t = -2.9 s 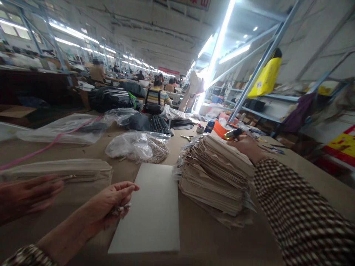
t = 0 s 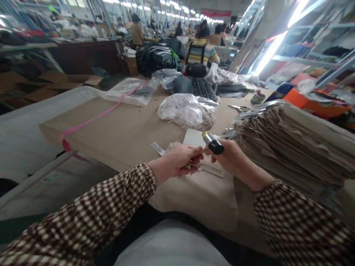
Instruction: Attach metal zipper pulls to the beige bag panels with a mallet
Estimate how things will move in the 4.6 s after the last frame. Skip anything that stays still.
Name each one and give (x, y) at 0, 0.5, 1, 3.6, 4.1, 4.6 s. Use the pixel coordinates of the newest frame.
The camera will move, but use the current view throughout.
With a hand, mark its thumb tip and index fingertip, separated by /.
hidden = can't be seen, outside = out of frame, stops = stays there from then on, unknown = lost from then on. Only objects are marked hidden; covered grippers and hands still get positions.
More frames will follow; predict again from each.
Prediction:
small mallet with black handle: (214, 144) (205, 156) (203, 156) (312, 115) (260, 121) (203, 127)
beige zippered bag panel: hidden hidden hidden (317, 128) (270, 157) (213, 191)
handful of zipper pulls: (192, 166) hidden hidden (140, 144) (150, 147) (146, 139)
left hand: (206, 146)/(201, 157) (202, 161)/(196, 163) (202, 162)/(195, 163) (153, 135)/(149, 137) (161, 136)/(159, 139) (156, 128)/(156, 129)
right hand: (206, 150)/(205, 154) (201, 163)/(204, 166) (200, 161)/(202, 165) (314, 119)/(310, 123) unknown

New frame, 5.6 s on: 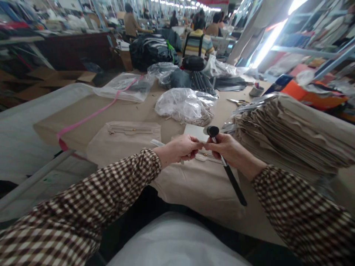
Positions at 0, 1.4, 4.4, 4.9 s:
small mallet with black handle: (223, 159) (219, 137) outside outside
beige zippered bag panel: (302, 118) (302, 118) outside (322, 120)
right hand: (203, 145)/(208, 144) (217, 145)/(215, 148) outside outside

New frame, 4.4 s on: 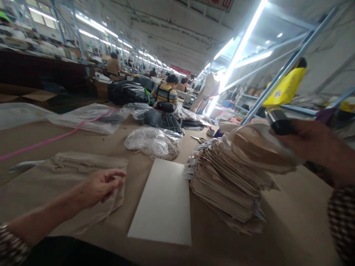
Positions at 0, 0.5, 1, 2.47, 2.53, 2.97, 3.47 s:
small mallet with black handle: (281, 122) (240, 127) hidden (184, 211) (186, 212) (188, 216) (173, 190)
beige zippered bag panel: (258, 148) (232, 164) (231, 186) (153, 237) stops
right hand: (273, 131)/(271, 132) (243, 133)/(242, 134) unknown

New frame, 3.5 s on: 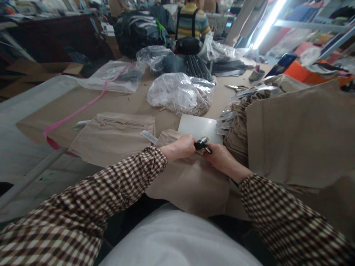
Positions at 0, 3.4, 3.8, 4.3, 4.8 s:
small mallet with black handle: (204, 145) (268, 89) (212, 115) (210, 156) (208, 148)
beige zippered bag panel: (297, 137) (226, 166) (198, 169) stops
handful of zipper pulls: hidden hidden (142, 138) (186, 137) (197, 134)
left hand: (194, 151)/(197, 153) (159, 139)/(158, 140) (149, 125)/(150, 126) (189, 119)/(188, 119) (202, 111)/(202, 107)
right hand: (204, 152)/(203, 155) (235, 119)/(238, 122) (196, 122)/(201, 125) (191, 137)/(196, 140) (210, 122)/(206, 121)

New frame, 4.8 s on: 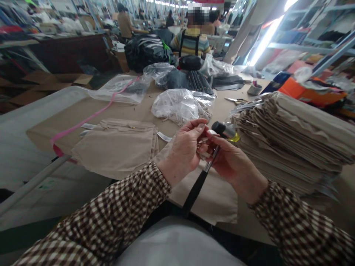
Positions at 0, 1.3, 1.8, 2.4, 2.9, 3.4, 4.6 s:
small mallet with black handle: (210, 161) (208, 144) (211, 142) (234, 150) (220, 156) (217, 154) (182, 106)
left hand: (204, 126)/(205, 122) (206, 148)/(205, 151) (200, 145)/(197, 149) (199, 145)/(197, 149) (199, 146)/(199, 150) (199, 142)/(194, 146) unknown
right hand: (211, 136)/(208, 135) (206, 151)/(208, 154) (209, 148)/(209, 149) (225, 158)/(225, 156) (227, 167)/(223, 163) (227, 162)/(221, 160) (188, 119)/(187, 122)

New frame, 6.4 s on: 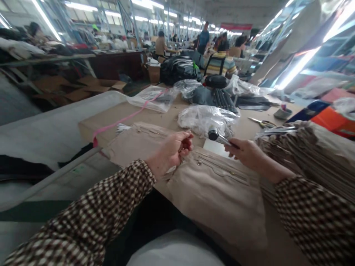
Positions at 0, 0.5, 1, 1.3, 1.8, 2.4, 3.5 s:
small mallet with black handle: (222, 139) (211, 149) (211, 149) (234, 156) (247, 175) (230, 160) (228, 161)
handful of zipper pulls: (184, 148) (208, 158) (213, 164) (216, 167) (220, 169) hidden hidden
left hand: (190, 134)/(190, 136) (212, 141)/(208, 146) (209, 148)/(208, 151) (227, 153)/(227, 159) (235, 161)/(230, 163) (232, 169)/(230, 170) (227, 169)/(226, 170)
right hand: (223, 148)/(227, 153) (210, 157)/(217, 165) (216, 157)/(222, 163) (228, 158)/(226, 157) (235, 167)/(230, 162) (234, 170)/(233, 173) (234, 175)/(232, 174)

